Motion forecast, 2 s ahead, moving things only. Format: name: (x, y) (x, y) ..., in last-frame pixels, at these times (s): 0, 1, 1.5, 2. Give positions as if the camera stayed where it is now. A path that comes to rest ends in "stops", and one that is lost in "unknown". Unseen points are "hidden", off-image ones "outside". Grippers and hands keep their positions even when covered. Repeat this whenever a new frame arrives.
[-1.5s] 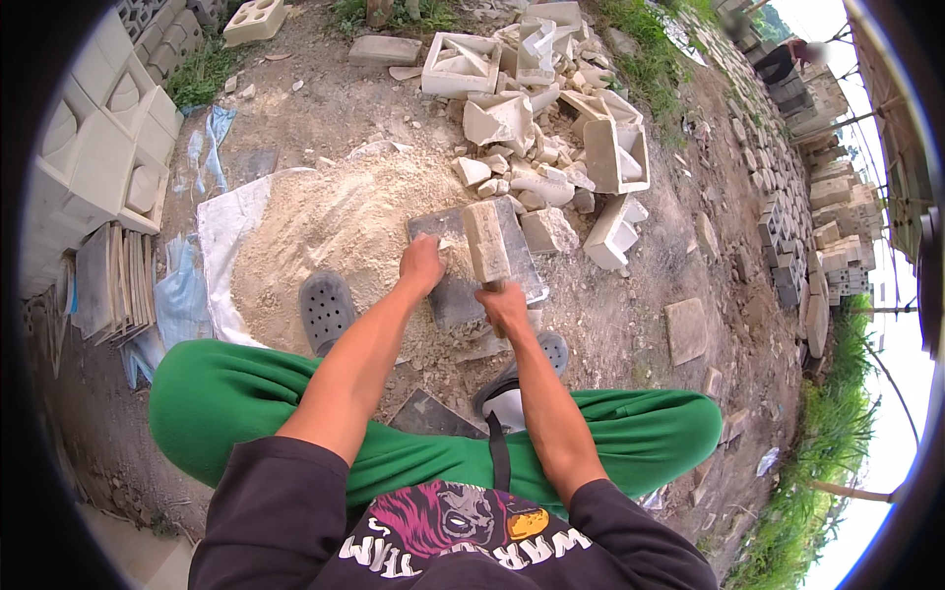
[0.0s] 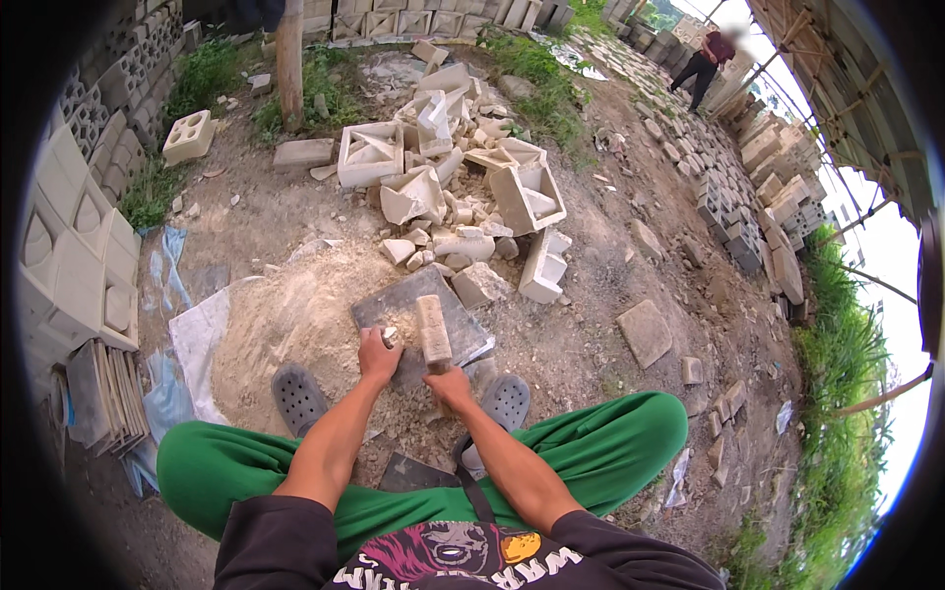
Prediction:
wooden block mallet: (433, 330) (412, 332) (413, 334) (435, 322)

